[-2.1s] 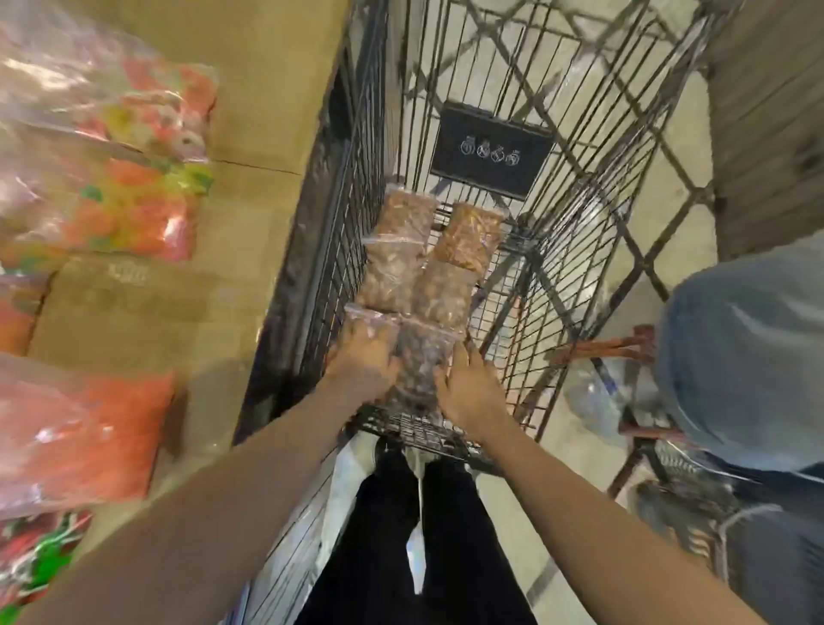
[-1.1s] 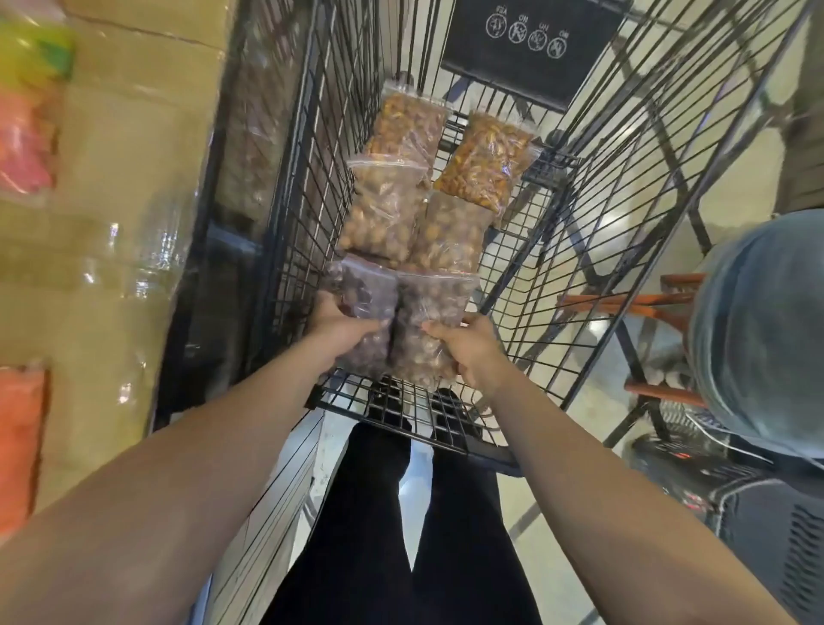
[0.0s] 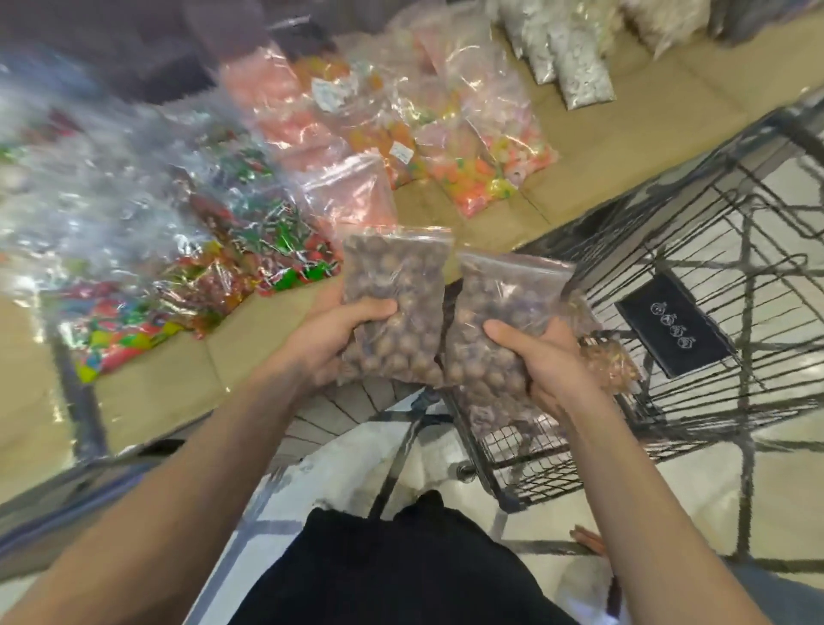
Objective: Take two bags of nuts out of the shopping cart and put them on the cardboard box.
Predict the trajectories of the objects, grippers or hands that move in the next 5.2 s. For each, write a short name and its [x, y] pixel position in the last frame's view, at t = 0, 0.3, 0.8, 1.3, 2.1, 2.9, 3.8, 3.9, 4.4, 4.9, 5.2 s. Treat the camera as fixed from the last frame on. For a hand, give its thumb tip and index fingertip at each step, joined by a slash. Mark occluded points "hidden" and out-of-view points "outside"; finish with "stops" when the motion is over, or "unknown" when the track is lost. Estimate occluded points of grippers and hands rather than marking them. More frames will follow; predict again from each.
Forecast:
bag of round dark brown nuts: [393, 305] [204, 352] outside outside outside outside outside outside outside hidden hidden
bag of round dark brown nuts: [502, 322] [315, 336] outside outside outside outside outside outside outside hidden hidden
left hand: [398, 316]/[397, 290] [176, 377]/[188, 342] outside outside outside outside outside outside outside outside outside/[172, 548]
right hand: [479, 332]/[500, 310] [290, 348]/[300, 319] outside outside outside outside outside outside outside outside/[35, 611] outside

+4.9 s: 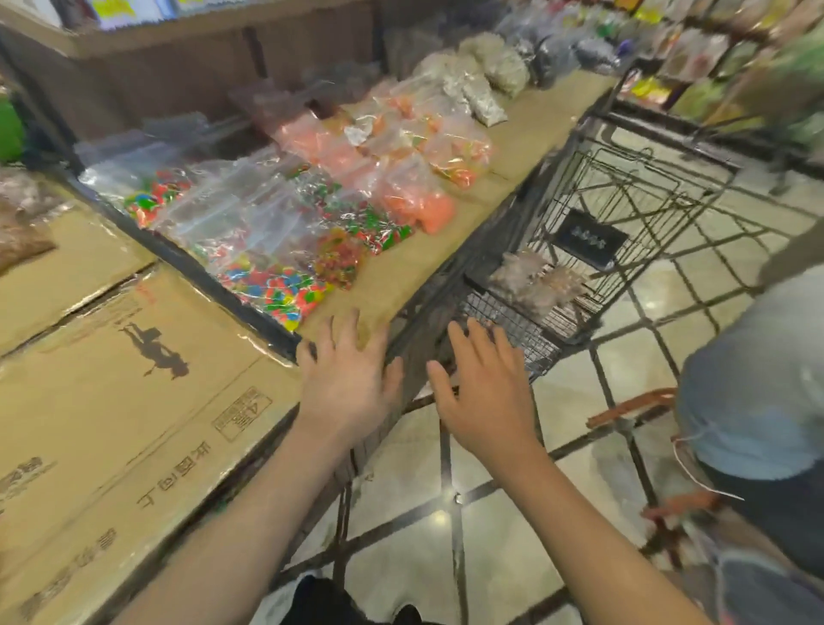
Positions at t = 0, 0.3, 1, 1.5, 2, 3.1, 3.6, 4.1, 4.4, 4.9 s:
bag of round dark brown nuts: hidden hidden [490, 298] [490, 298] [486, 297] [507, 290] [537, 234] [508, 222] [449, 245] [302, 359]
bag of round dark brown nuts: hidden hidden [516, 315] [516, 315] [512, 319] [541, 305] [588, 251] [566, 218] [513, 217] [371, 291]
left hand: [397, 359]/[382, 326] [488, 339]/[472, 316] [518, 250]/[514, 238] [521, 275]/[513, 267] [491, 315]/[483, 296] [515, 291]/[506, 291] [547, 229]/[541, 236] [523, 215]/[511, 215] [465, 230]/[451, 233] [308, 342]/[288, 339]
right hand: [432, 360]/[452, 327] [522, 347]/[540, 326] [541, 259]/[557, 259] [540, 282]/[551, 284] [510, 330]/[513, 333] [534, 302]/[536, 310] [584, 250]/[583, 258] [560, 222]/[562, 219] [505, 218]/[503, 215] [368, 298]/[357, 282]

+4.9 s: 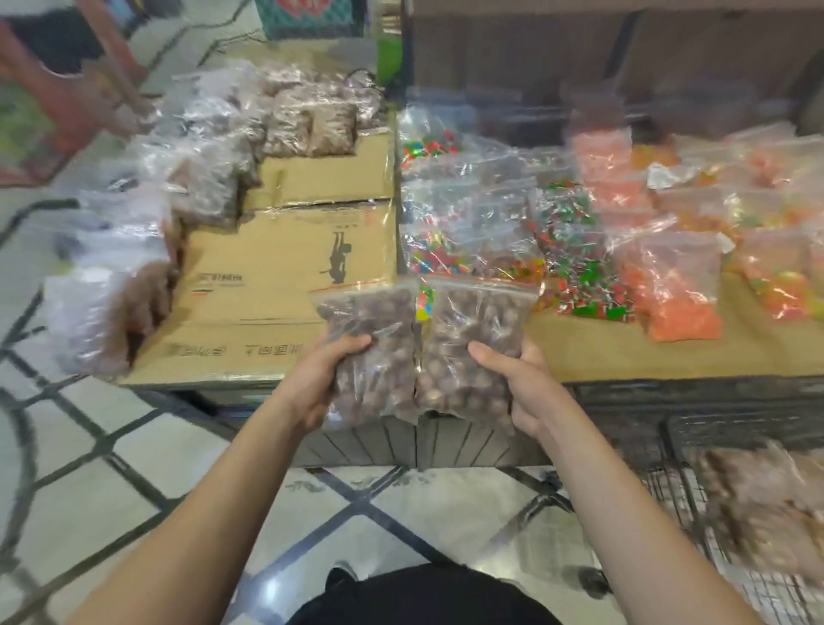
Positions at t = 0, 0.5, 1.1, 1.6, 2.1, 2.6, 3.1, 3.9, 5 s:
bag of round dark brown nuts: [371, 353] [185, 312] [209, 258] [213, 226] [209, 213] stops
bag of round dark brown nuts: [472, 349] [316, 316] [300, 273] [283, 258] [227, 273] [211, 273] stops
left hand: [374, 345]/[377, 328] [167, 297]/[188, 292] [202, 235]/[202, 244] [209, 217]/[189, 216] [120, 238]/[122, 229] [110, 260]/[124, 257] [234, 281]/[251, 260] [616, 486]/[623, 447] [812, 476]/[802, 460]
right hand: [466, 353]/[477, 329] [280, 310]/[301, 292] [269, 258]/[284, 250] [248, 238]/[270, 233] [178, 236]/[221, 250] [181, 257]/[220, 241] [258, 294]/[299, 276] [643, 536]/[692, 542] outside

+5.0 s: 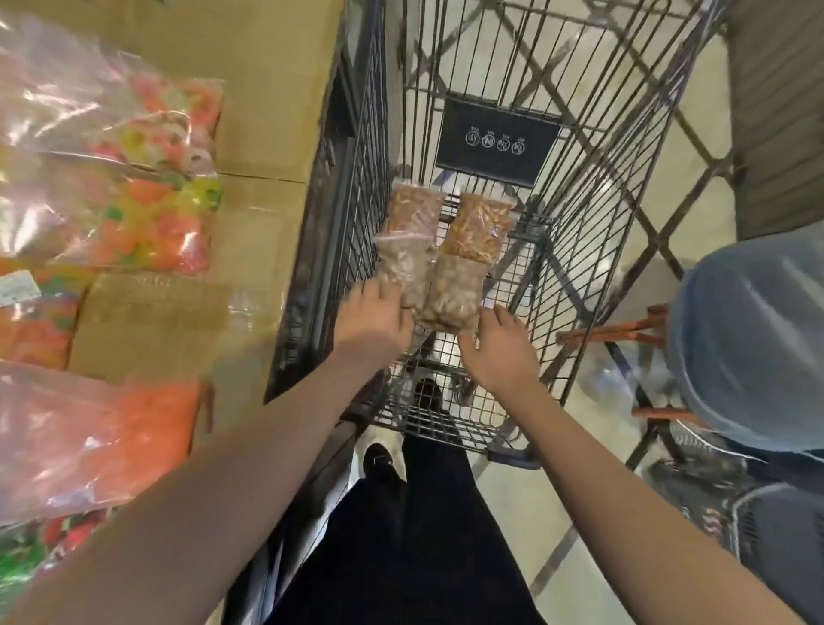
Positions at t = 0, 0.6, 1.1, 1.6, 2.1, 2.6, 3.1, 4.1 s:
bag of tan oval nuts: [403, 267] [401, 267] [409, 271] [391, 274] [205, 476] outside outside outside
bag of tan oval nuts: [455, 291] [454, 287] [466, 281] [490, 268] [357, 452] outside outside outside
left hand: [406, 310]/[390, 293] [416, 271]/[398, 279] [435, 269]/[402, 264] [404, 289]/[394, 277] outside/[174, 469] outside outside outside
right hand: [464, 331]/[483, 314] [456, 291]/[483, 301] [454, 282]/[467, 287] [488, 288]/[493, 264] [370, 493]/[372, 376] outside outside outside

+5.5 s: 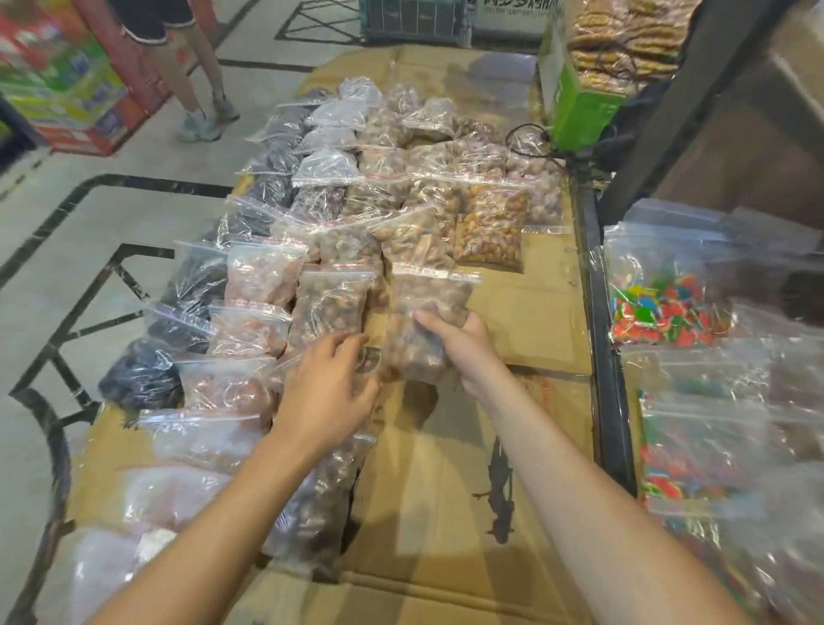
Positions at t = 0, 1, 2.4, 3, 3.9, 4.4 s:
bag of tan oval nuts: [426, 322] [408, 300] stops
left hand: [377, 377]/[362, 342] [421, 571]/[430, 479] outside outside outside outside
right hand: [412, 316]/[432, 314] [456, 603]/[519, 543] outside outside outside outside

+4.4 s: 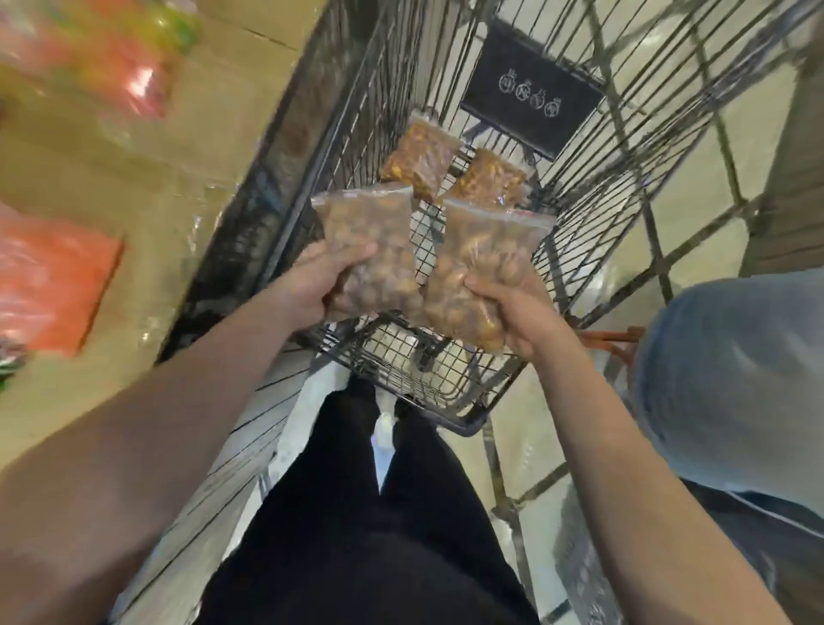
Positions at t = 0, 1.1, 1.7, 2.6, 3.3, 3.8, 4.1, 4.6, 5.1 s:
bag of tan oval nuts: [369, 250] outside outside outside outside outside outside hidden hidden
bag of tan oval nuts: [485, 272] outside outside outside outside outside outside outside hidden
left hand: [388, 254]/[377, 251] outside outside outside outside outside outside outside outside/[196, 554]
right hand: [458, 290]/[473, 266] outside outside outside outside outside outside outside outside/[369, 574]

